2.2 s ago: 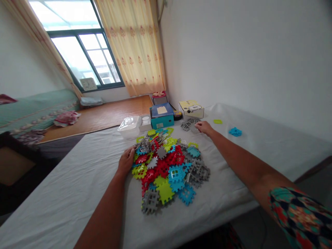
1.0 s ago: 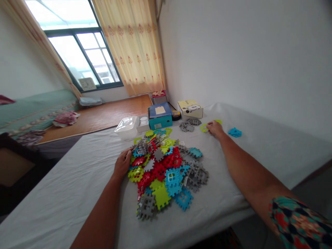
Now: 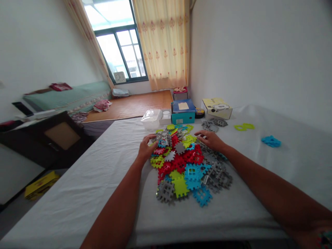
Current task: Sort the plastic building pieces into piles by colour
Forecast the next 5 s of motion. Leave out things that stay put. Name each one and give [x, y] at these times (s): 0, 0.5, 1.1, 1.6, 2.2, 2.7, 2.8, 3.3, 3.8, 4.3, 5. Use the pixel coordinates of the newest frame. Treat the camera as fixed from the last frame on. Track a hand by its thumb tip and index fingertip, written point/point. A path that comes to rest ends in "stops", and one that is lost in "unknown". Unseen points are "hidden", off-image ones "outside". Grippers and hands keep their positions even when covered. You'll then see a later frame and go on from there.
gray toothed piece: hidden [197, 131] [209, 128] [209, 126] [209, 126] hidden hidden hidden hidden hidden hidden
gray toothed frame: hidden hidden hidden hidden hidden [197, 136] [206, 127] [210, 125] hidden hidden hidden
gray lattice tile: hidden hidden hidden hidden hidden hidden hidden [207, 147] [211, 136] [213, 127] hidden
gray square tile: hidden hidden hidden hidden hidden hidden hidden hidden hidden [213, 153] [204, 141]
left hand: [159, 142]/[158, 137] [174, 148]/[173, 136] [171, 145]/[170, 137] [162, 146]/[163, 144] [168, 148]/[170, 146] [173, 144]/[175, 138] [169, 142]/[171, 137] [168, 142]/[170, 139] stops
right hand: [198, 138]/[195, 136] [201, 130]/[198, 130] [210, 129]/[209, 124] [201, 132]/[198, 130] [191, 141]/[187, 140] [196, 134]/[193, 131] [206, 128]/[206, 126] [206, 140]/[203, 137] [211, 135]/[211, 133] [216, 139]/[212, 135] [209, 140]/[206, 138]

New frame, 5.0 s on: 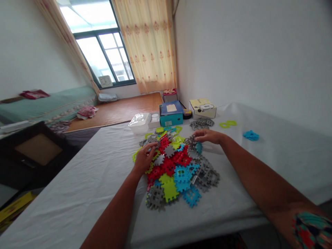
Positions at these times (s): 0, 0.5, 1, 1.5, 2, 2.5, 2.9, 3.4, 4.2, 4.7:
gray square tile: [192, 142] [202, 138] [208, 140] [210, 141] [206, 131] [202, 126] hidden hidden hidden hidden
small gray gear: [169, 151] [169, 151] [169, 151] [169, 151] [169, 151] [169, 151] [186, 130] [213, 127] hidden hidden
left hand: [155, 148]/[158, 145] [155, 148]/[157, 145] [153, 148]/[156, 145] [150, 147]/[152, 144] [147, 147]/[150, 144] [148, 148]/[152, 145] [146, 147]/[149, 144] [144, 147]/[146, 144] stops
right hand: [196, 140]/[193, 139] [200, 133]/[206, 139] [204, 134]/[204, 135] [205, 136]/[206, 134] [204, 127]/[208, 128] [173, 153]/[168, 145] [185, 133]/[184, 129] [215, 121]/[216, 123] [185, 143]/[184, 137] [206, 124]/[209, 123]

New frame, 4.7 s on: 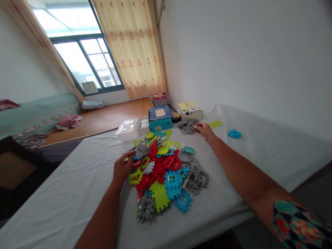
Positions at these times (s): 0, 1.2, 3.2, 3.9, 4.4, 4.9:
small blue toothed tile: [188, 150] [188, 149] [239, 134] stops
lime green toothed piece: hidden [164, 150] [164, 150] [164, 150] [167, 145] [211, 126]
left hand: [133, 156]/[135, 153] [134, 157]/[137, 153] [130, 156]/[133, 151] [127, 154]/[131, 150] [125, 156]/[129, 151] [131, 154]/[133, 151]
right hand: [194, 127]/[197, 126] [192, 153]/[185, 146] [247, 127]/[245, 126] [164, 159]/[162, 151] [170, 150]/[172, 146] [207, 127]/[208, 122]

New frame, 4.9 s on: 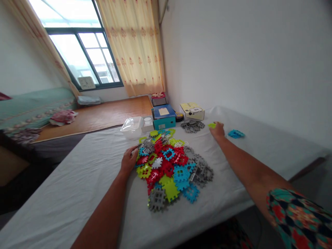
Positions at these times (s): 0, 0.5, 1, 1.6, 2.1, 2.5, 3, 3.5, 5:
blue window tile: [182, 176] [176, 170] [167, 154] hidden hidden hidden hidden hidden hidden
gray toothed panel: hidden hidden hidden [179, 143] [197, 134] [193, 126] [194, 126] hidden hidden
red triangle piece: hidden hidden hidden hidden [184, 138] [184, 138] [180, 140] [187, 142] [211, 138]
right hand: [208, 126]/[210, 122] [179, 196]/[164, 190] [170, 134]/[167, 133] [180, 145]/[176, 140] [195, 132]/[196, 132] [193, 122]/[193, 121] [180, 143]/[177, 138] [187, 138]/[184, 136] [168, 154]/[163, 145]

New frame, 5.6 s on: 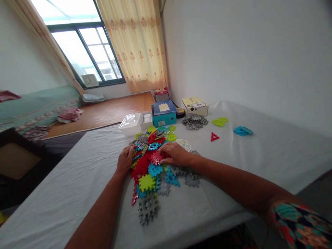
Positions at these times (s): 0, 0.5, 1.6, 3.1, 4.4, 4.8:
red gear piece: [157, 158] [168, 140] [216, 135] hidden hidden hidden
red toothed tile: hidden hidden [168, 148] [214, 136] stops
right hand: [161, 163]/[160, 156] [173, 143]/[170, 136] [174, 153]/[165, 146] [189, 151]/[184, 144] [202, 168]/[186, 149] [193, 152]/[189, 145]

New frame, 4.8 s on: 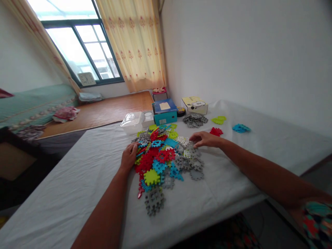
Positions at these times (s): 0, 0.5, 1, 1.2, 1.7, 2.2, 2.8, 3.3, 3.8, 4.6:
gray square lattice tile: [192, 150] [193, 150] [191, 121] [189, 121] [194, 119] hidden hidden hidden hidden hidden
gray ring gear: hidden hidden [190, 143] [190, 143] [191, 143] [194, 133] [198, 119] hidden hidden hidden
gray square frame: hidden hidden [199, 166] [199, 166] [199, 166] [199, 166] [199, 157] [193, 120] [194, 120] hidden
gray toothed plate: hidden hidden hidden hidden hidden hidden hidden [181, 150] [183, 149] [194, 119]
right hand: [194, 149]/[190, 142] [197, 155]/[191, 147] [191, 119]/[193, 119] [188, 125]/[188, 123] [192, 146]/[192, 142] unknown

